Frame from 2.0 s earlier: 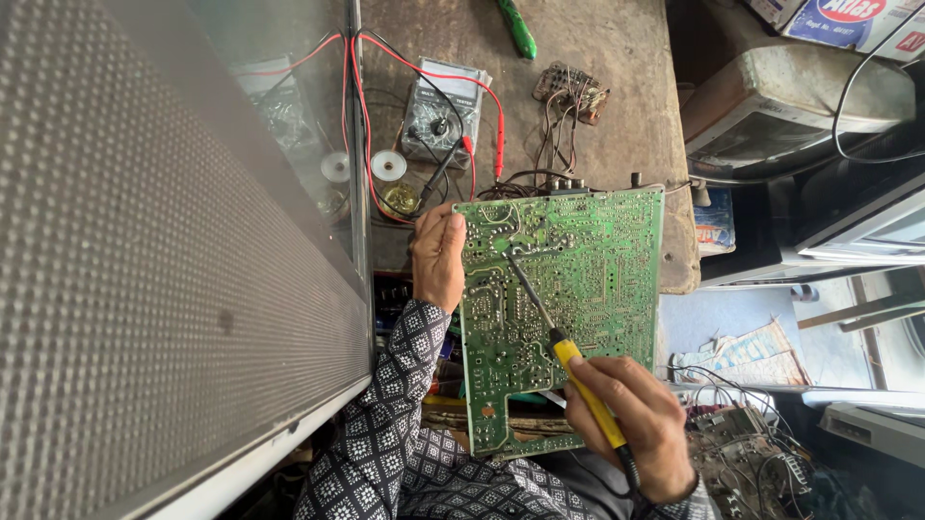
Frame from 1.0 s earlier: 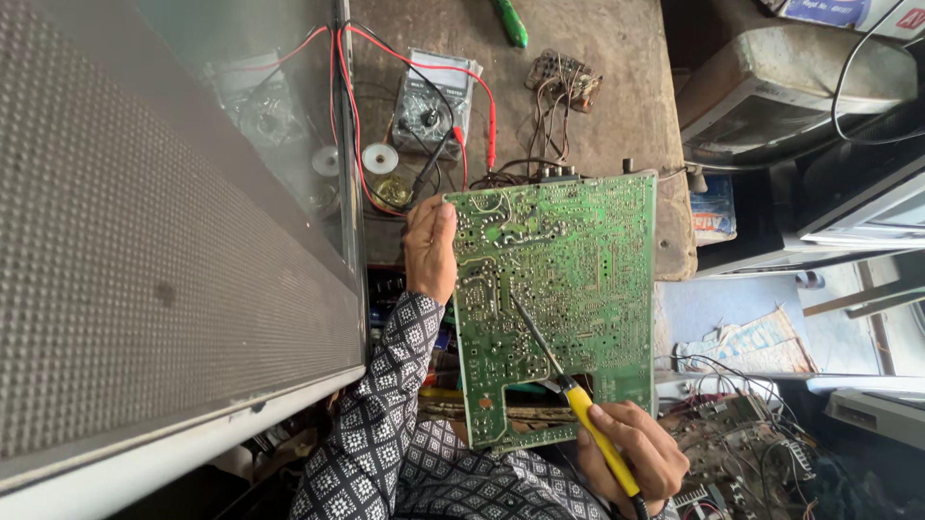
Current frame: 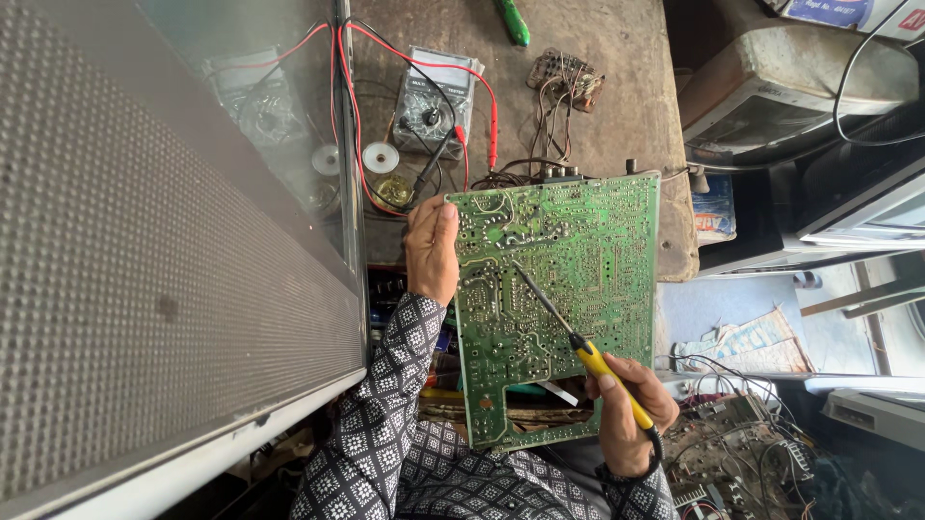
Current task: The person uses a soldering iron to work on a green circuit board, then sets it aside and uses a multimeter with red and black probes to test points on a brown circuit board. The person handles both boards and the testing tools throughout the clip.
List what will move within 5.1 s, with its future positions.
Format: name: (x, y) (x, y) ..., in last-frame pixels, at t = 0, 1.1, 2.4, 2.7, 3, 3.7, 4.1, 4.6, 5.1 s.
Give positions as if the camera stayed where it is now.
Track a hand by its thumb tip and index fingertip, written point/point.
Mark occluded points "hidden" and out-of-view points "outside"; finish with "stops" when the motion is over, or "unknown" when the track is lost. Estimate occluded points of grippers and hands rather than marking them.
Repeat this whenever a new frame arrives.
right hand: (609, 375)/(612, 359) (615, 375)/(613, 357) (620, 383)/(616, 366) (622, 376)/(618, 358) (614, 383)/(615, 364) (617, 382)/(616, 363) stops

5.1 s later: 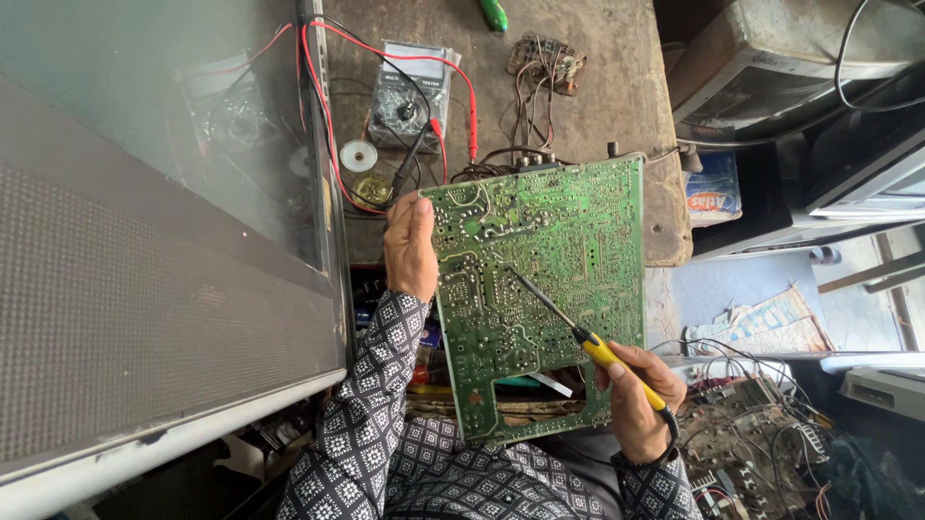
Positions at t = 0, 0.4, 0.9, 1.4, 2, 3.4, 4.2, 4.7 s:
yellow soldering iron: (597, 350) (595, 353) (594, 349) (628, 363) (629, 448) (554, 400) (543, 396) (542, 395)
left hand: (425, 201)/(439, 206) (425, 203)/(438, 202) (424, 201)/(434, 204) (396, 273)/(403, 250) (424, 269)/(462, 269) (422, 301)/(484, 286) stops
right hand: (617, 366)/(613, 345) (612, 368)/(610, 348) (614, 363)/(605, 345) (651, 388)/(650, 370) (648, 481)/(658, 457) (553, 422)/(565, 401) (540, 418)/(553, 397) (541, 419)/(554, 395)

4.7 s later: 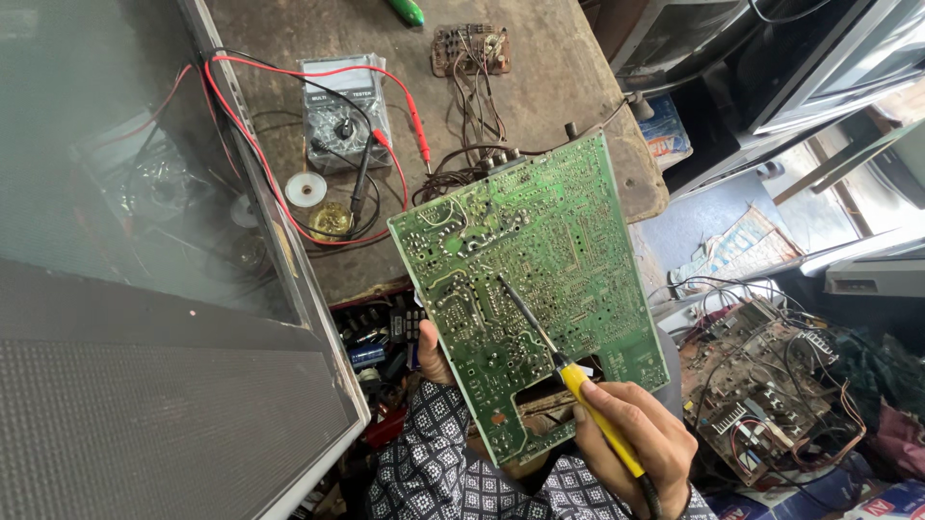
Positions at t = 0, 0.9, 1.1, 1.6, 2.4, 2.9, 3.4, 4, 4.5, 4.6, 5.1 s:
green circuit board with brown component side: (528, 290) (526, 291) (524, 290) (525, 291) (527, 291) (521, 287) (506, 278) (511, 295) (495, 318) (497, 317) (477, 319)
yellow soldering iron: (575, 380) (596, 374) (603, 370) (597, 360) (604, 353) (791, 326) (808, 321) hidden hidden hidden hidden
left hand: (423, 321)/(477, 289) (423, 322)/(476, 288) (422, 323)/(474, 289) (420, 322)/(473, 290) (420, 319)/(473, 286) (424, 342)/(430, 318) (431, 459)/(437, 455) (348, 272)/(379, 283) (341, 255)/(359, 276) (336, 254)/(353, 274) (326, 267)/(339, 288)
right hand: (581, 405)/(588, 376) (604, 399)/(614, 373) (619, 396)/(623, 368) (619, 383)/(615, 359) (627, 365)/(617, 341) (796, 378)/(809, 363) (800, 377)/(819, 336) (562, 363)/(567, 346) (523, 255)/(524, 255) (519, 241)/(520, 243) (522, 219)/(520, 228)

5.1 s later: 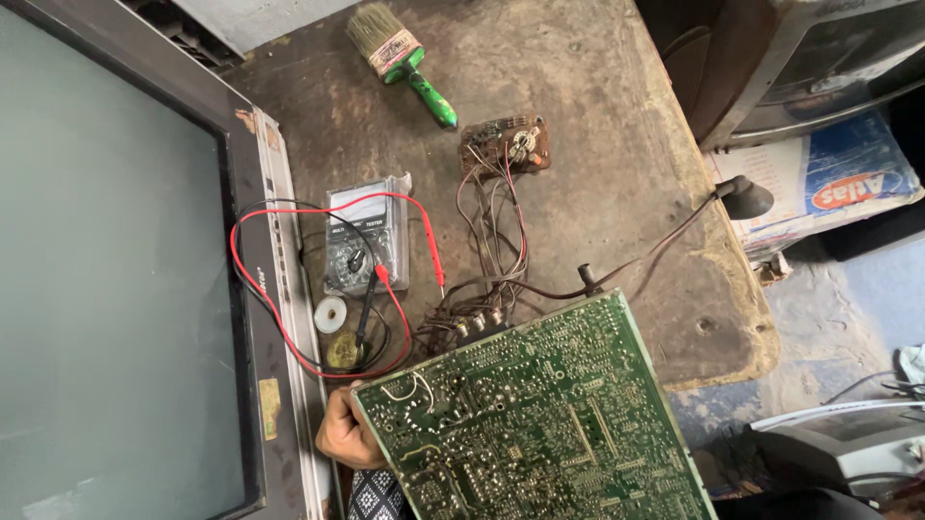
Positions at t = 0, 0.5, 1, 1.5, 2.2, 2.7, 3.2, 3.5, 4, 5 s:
green circuit board with brown component side: (532, 433) (537, 439) (564, 426) (571, 428) (616, 443) (656, 398) (598, 402) (592, 377) (581, 391) (577, 404)
left hand: (351, 380)/(367, 398) (348, 376)/(368, 391) (340, 358)/(375, 364) (425, 404)/(409, 372) (204, 379)/outside (339, 441)/(302, 467) (452, 490)/(428, 484) (475, 477)/(482, 452) (470, 475)/(482, 471) (476, 481)/(484, 476)
right hand: (600, 314)/(600, 323) (611, 313)/(605, 326) (835, 467)/(799, 469) (642, 291)/(655, 267) unknown

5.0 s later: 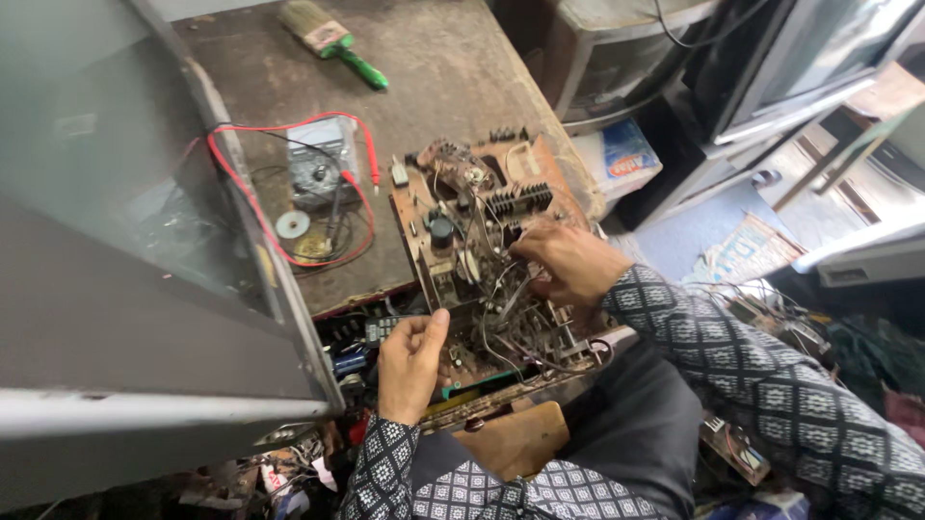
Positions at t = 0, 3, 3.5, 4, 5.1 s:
green circuit board with brown component side: (499, 263) (843, 425) stops
brown notched circuit board: hidden outside outside outside (483, 277)
right hand: (539, 288)/(514, 245) outside outside outside (514, 404)/(518, 367)

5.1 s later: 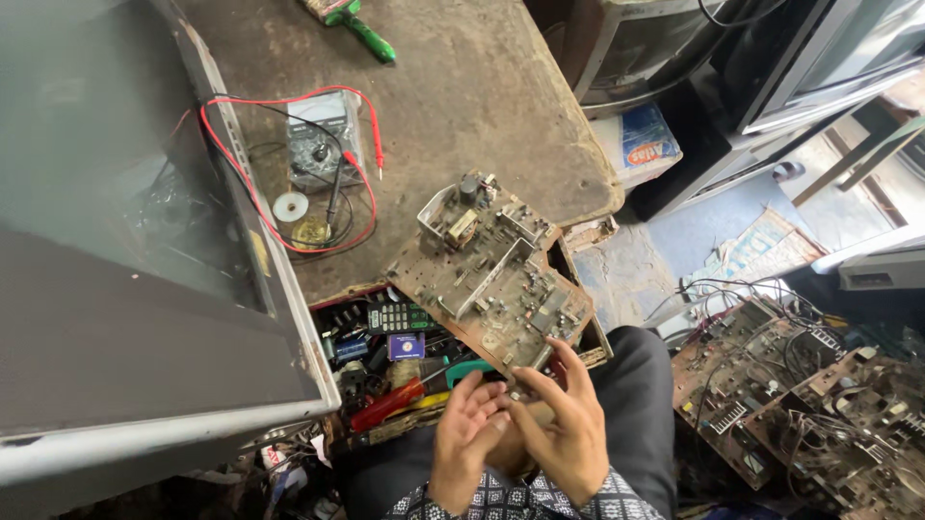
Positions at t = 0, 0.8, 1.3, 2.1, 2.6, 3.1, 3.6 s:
brown notched circuit board: (488, 274) (489, 274) (465, 252) (474, 230) (462, 231) stops
red multimeter probe with lead: (377, 140) (377, 140) (377, 140) (377, 140) (377, 140) (377, 140) (357, 129)
black multimeter probe with lead: (334, 194) (334, 194) (334, 194) (334, 194) (334, 194) (334, 194) (313, 151)
left hand: (499, 420)/(477, 371) (478, 387)/(460, 356) (452, 368)/(432, 338) (419, 310)/(417, 299) (414, 321)/(393, 301) (430, 374)/(421, 365) (431, 373)/(425, 365)
right hand: (515, 406)/(521, 368) (507, 393)/(555, 351) (467, 386)/(496, 338) (492, 409)/(500, 370) (540, 386)/(545, 363) (335, 151)/(389, 70) (335, 87)/(341, 82)

